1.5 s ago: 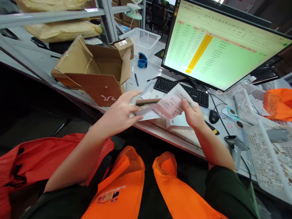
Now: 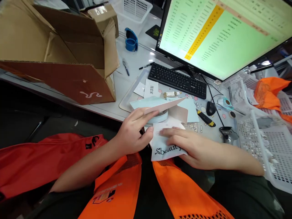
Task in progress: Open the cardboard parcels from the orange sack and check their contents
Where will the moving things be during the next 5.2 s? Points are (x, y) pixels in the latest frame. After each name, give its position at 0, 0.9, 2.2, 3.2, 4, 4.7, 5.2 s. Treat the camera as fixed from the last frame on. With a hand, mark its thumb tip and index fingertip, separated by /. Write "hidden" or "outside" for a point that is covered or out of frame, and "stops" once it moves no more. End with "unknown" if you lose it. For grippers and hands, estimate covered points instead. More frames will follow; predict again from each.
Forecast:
light blue product carton with pink lining: (160, 114) (162, 117) (159, 114) (152, 104) (156, 109) (152, 110) (143, 83)
pale blue beauty pouch: (167, 144) (162, 133) (158, 129) hidden hidden hidden hidden
grey barcode scanner: (229, 134) (229, 134) (229, 134) (229, 134) (229, 134) (233, 134) (236, 146)
left hand: (150, 123)/(160, 111) (154, 125)/(164, 110) (150, 103)/(150, 93) unknown
right hand: (175, 149)/(165, 146) (164, 151)/(165, 139) (173, 130)/(176, 133) (168, 107)/(165, 103) (169, 117)/(163, 105) (225, 129)/(233, 128) (228, 140)/(230, 140)

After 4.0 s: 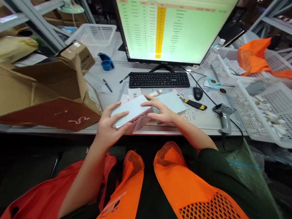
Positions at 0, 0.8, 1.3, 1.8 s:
light blue product carton with pink lining: (134, 114) (132, 115) (118, 95) (126, 108)
grey barcode scanner: (224, 116) (224, 110) (230, 121) (197, 123)
left hand: (129, 122)/(127, 114) (128, 118)/(123, 97) (127, 104)/(140, 102) (141, 112)/(152, 113)
right hand: (147, 117)/(140, 108) (215, 108)/(223, 104) (220, 118)/(223, 117) (191, 133)/(188, 123)

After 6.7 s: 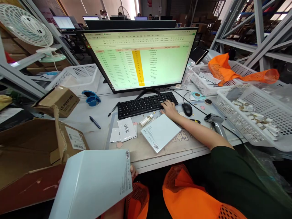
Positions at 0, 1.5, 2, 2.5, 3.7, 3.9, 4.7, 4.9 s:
grey barcode scanner: (216, 123) (216, 123) (216, 123) (216, 123) (186, 139) (182, 142) (189, 135) (182, 136)
small white and gold vial: (147, 120) (147, 120) (147, 120) (147, 120) (147, 120) (147, 120) (144, 112) (148, 117)
clear printed sachet: (116, 134) (116, 134) (116, 134) hidden (155, 130) (162, 133) (164, 140) (164, 140)
right hand: (161, 110)/(161, 104) (188, 145)/(188, 135) (159, 164)/(155, 149) (166, 152)/(162, 144) (184, 153)/(181, 144) (182, 152)/(177, 143) (186, 146)/(183, 139) (182, 145)/(180, 139)

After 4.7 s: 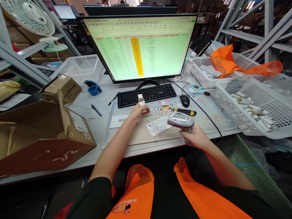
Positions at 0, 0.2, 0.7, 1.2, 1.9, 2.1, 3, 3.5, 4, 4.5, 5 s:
grey barcode scanner: (182, 122) (176, 123) (194, 116) (210, 113) stops
small white and gold vial: (142, 102) (146, 106) (153, 112) (177, 123) (249, 102) hidden hidden hidden hidden hidden hidden
clear printed sachet: (158, 126) (158, 126) (158, 126) (158, 126) (157, 127) (148, 122) (158, 107) hidden hidden hidden hidden
left hand: (149, 104)/(146, 104) (146, 101)/(148, 103) (157, 113)/(155, 112) (176, 130)/(177, 123) (150, 128)/(149, 128) (137, 122)/(134, 124) (152, 116)/(145, 108) (135, 105)/(129, 100) stops
right hand: (178, 131)/(177, 126) (175, 131)/(173, 126) (190, 123)/(193, 120) (184, 121)/(183, 117) (244, 103)/(247, 101) (211, 110)/(211, 108) (157, 105)/(157, 103) (171, 89)/(171, 90) (158, 99)/(160, 95) stops

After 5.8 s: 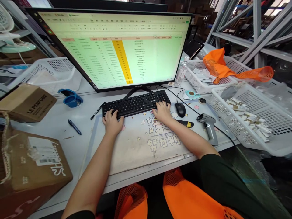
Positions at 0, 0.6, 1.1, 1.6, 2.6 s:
left hand: (122, 116)/(117, 111) (148, 110)/(146, 103) (152, 103)/(148, 98) stops

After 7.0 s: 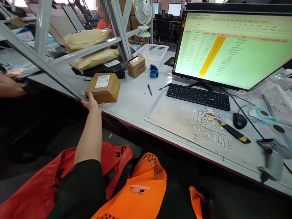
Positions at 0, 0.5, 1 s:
small yellow-taped cardboard parcel: (103, 88) (100, 85) (126, 88)
left hand: (93, 93)/(92, 93) (103, 99)/(93, 97) (128, 105)/(107, 86)

